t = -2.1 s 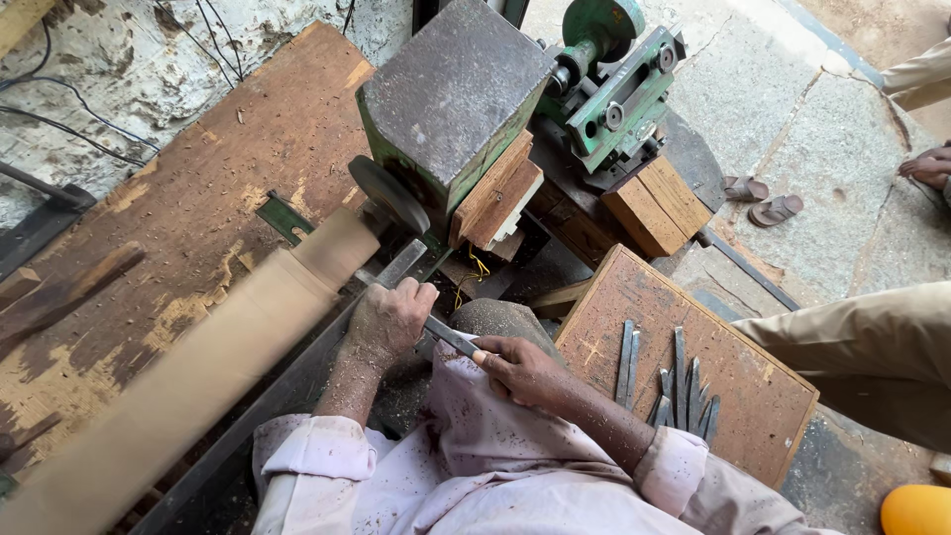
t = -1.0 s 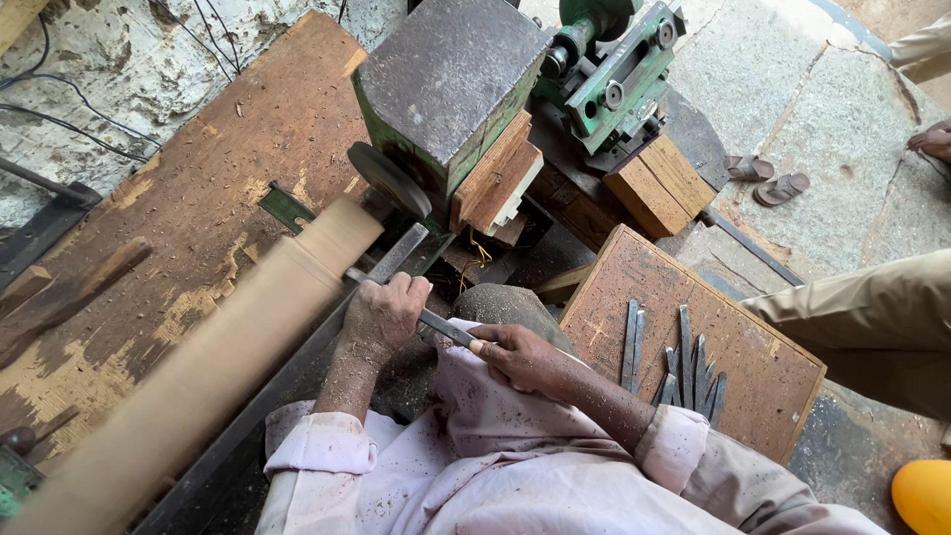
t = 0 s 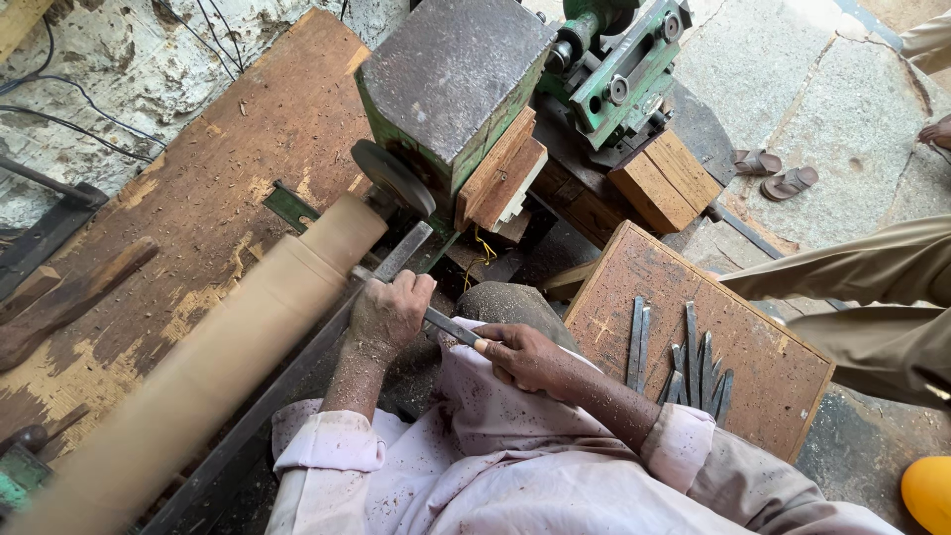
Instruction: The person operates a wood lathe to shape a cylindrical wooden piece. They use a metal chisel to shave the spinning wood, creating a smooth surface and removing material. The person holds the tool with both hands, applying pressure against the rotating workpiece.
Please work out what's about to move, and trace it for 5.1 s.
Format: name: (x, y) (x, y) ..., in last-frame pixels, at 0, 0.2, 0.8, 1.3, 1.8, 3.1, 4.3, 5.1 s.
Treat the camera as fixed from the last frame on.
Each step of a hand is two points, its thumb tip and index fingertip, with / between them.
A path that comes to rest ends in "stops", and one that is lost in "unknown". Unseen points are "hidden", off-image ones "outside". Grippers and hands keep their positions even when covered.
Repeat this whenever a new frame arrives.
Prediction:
long flat metal chisel: (446, 324) (446, 322) (447, 318) (447, 314) (448, 310) (453, 303) (449, 309) (450, 316)
left hand: (422, 283)/(417, 292) (425, 282)/(417, 292) (426, 277)/(422, 285) (421, 273)/(419, 280) (426, 266)/(423, 275) (430, 260)/(430, 264) (423, 267)/(422, 273) (421, 278)/(419, 284)

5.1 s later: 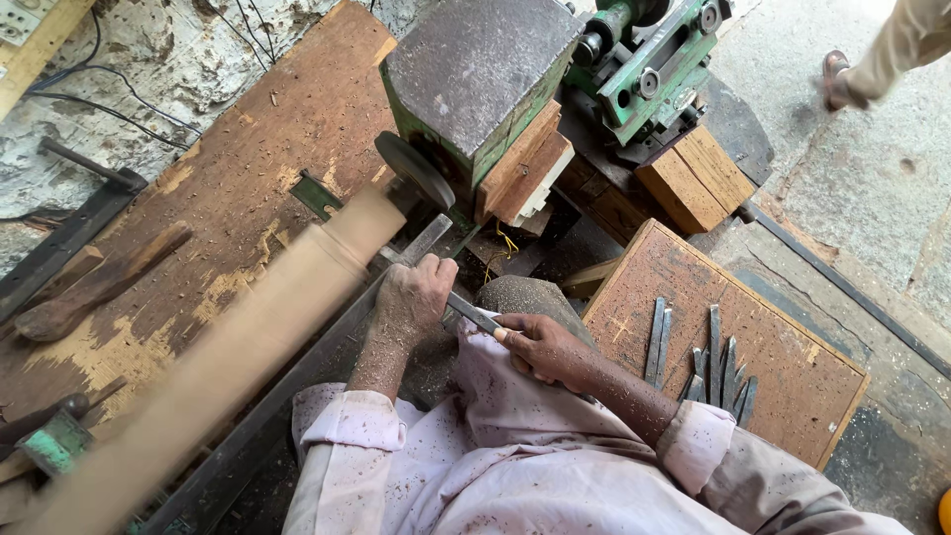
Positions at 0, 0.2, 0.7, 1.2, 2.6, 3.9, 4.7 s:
left hand: (442, 272)/(439, 277) (443, 273)/(439, 279) (440, 275)/(437, 280) (436, 276)/(432, 283) (443, 272)/(440, 272) (451, 263)/(448, 265) (452, 259)/(451, 261)

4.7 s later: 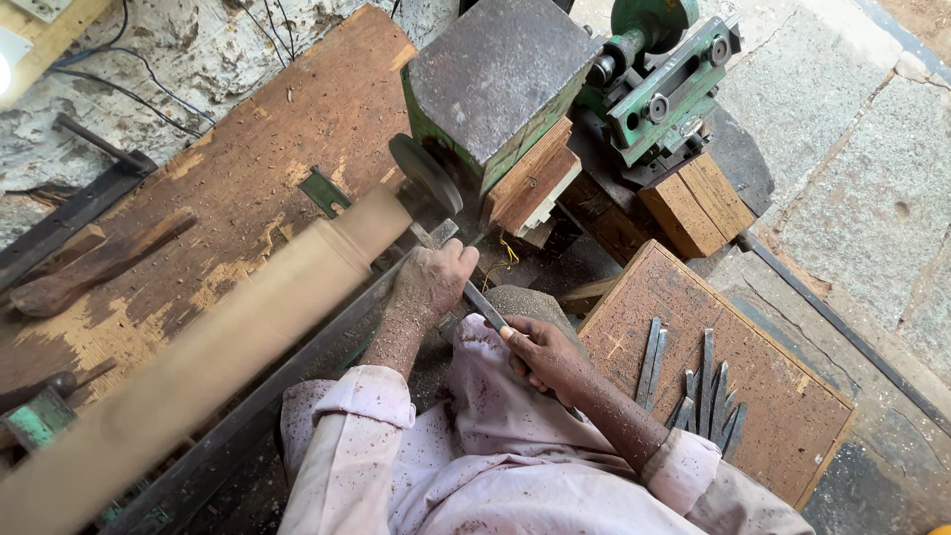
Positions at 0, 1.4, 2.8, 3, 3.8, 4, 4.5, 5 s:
long flat metal chisel: (480, 302) (682, 361) (672, 341) stops
short flat metal chisel: (688, 401) (688, 401) (670, 439) (666, 430) (477, 302) (457, 311) (439, 299) (438, 297)
left hand: (460, 262)/(459, 263) (371, 158)/(335, 185) unknown
right hand: (505, 330)/(493, 324) (678, 403)/(670, 392) (659, 454)/(674, 461) (665, 444)/(677, 446) (505, 331)/(492, 329) (470, 317)/(461, 330) (444, 309)/(439, 325) (442, 307)/(438, 317)

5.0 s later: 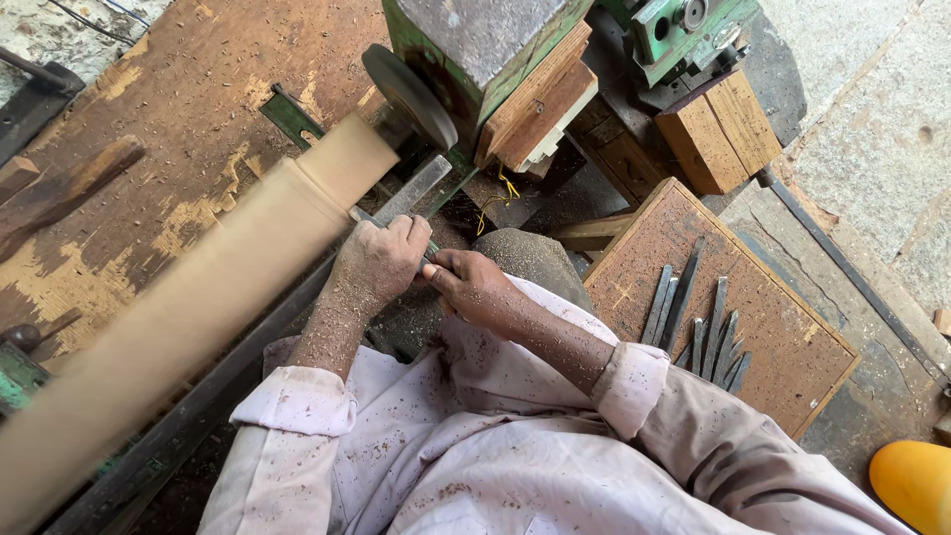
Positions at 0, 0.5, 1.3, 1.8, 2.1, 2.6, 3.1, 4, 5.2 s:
short flat metal chisel: (421, 256) (422, 255) (421, 259) (421, 258) (422, 252) (421, 248) (425, 244) (442, 229) (461, 212)
left hand: (424, 264)/(417, 223) (423, 258)/(417, 223) (420, 244)/(413, 222) (430, 264)/(420, 218) (430, 261)/(422, 210) (432, 241)/(422, 213) (431, 237)/(423, 212) (445, 222)/(433, 200) (460, 210)/(451, 184)
right hand: (425, 269)/(421, 278) (424, 269)/(425, 283) (427, 265)/(421, 276) (429, 261)/(429, 280) (430, 257)/(428, 276) (431, 257)/(428, 271) (434, 250)/(432, 271) (447, 232)/(444, 250) (466, 217)/(461, 233)

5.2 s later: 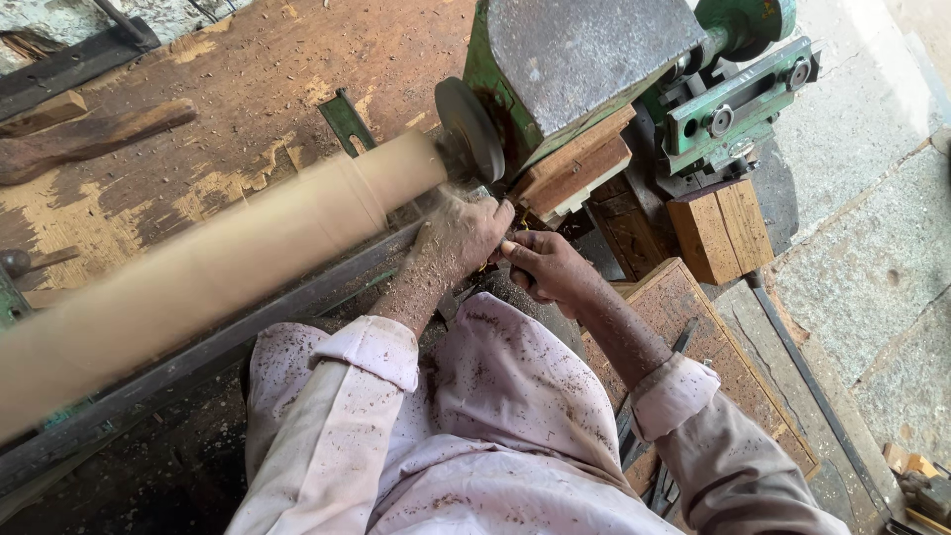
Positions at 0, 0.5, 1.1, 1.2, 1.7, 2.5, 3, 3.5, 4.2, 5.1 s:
short flat metal chisel: (499, 242) (501, 240) (491, 244) (490, 244) (478, 251) (468, 258) (462, 261) (454, 264) (441, 277) (428, 289)
left hand: (496, 241)/(494, 215) (501, 231)/(499, 211) (491, 229)/(492, 213) (490, 234)/(488, 217) (480, 239)/(482, 215) (473, 250)/(474, 217) (468, 266)/(465, 230) (465, 269)/(463, 227) (445, 284)/(457, 237) (433, 282)/(446, 251)
right hand: (504, 247)/(494, 260) (508, 243)/(497, 257) (501, 247)/(492, 264) (499, 248)/(493, 264) (487, 255)/(478, 269) (480, 260)/(471, 278) (473, 263)/(465, 282) (464, 268)/(455, 282) (449, 282)/(440, 296) (437, 301)/(429, 309)

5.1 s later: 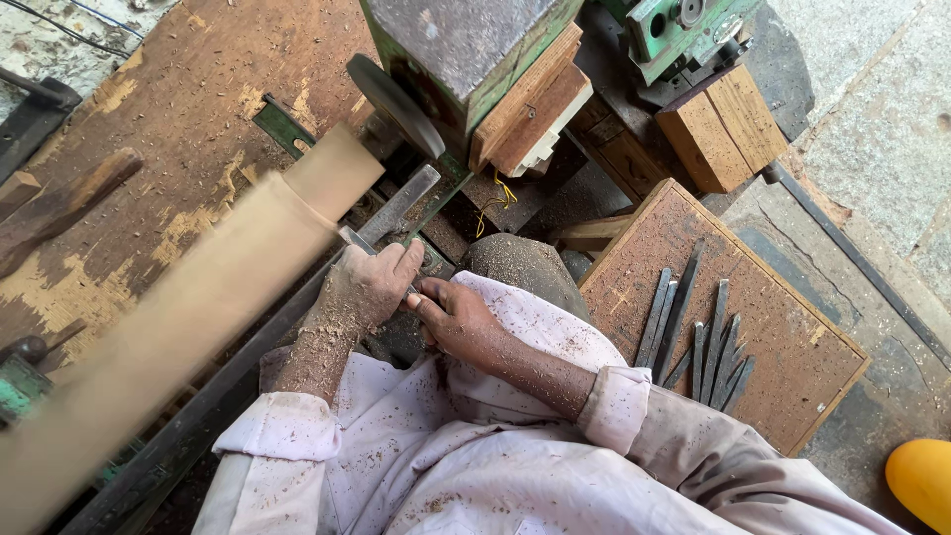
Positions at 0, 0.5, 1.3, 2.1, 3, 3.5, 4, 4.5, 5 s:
short flat metal chisel: (401, 285) (398, 285) (399, 280) (419, 268) (409, 228) stops
left hand: (408, 275)/(412, 241) (406, 285)/(411, 239) (405, 276)/(410, 236) (426, 270)/(429, 245) (427, 232)/(420, 217) (425, 231)/(420, 217) (419, 228)/(418, 217) stops
right hand: (409, 299)/(407, 306) (406, 298)/(404, 306) (406, 295)/(402, 300) (439, 298)/(446, 271) (440, 236)/(445, 224) (436, 239)/(443, 227) stops

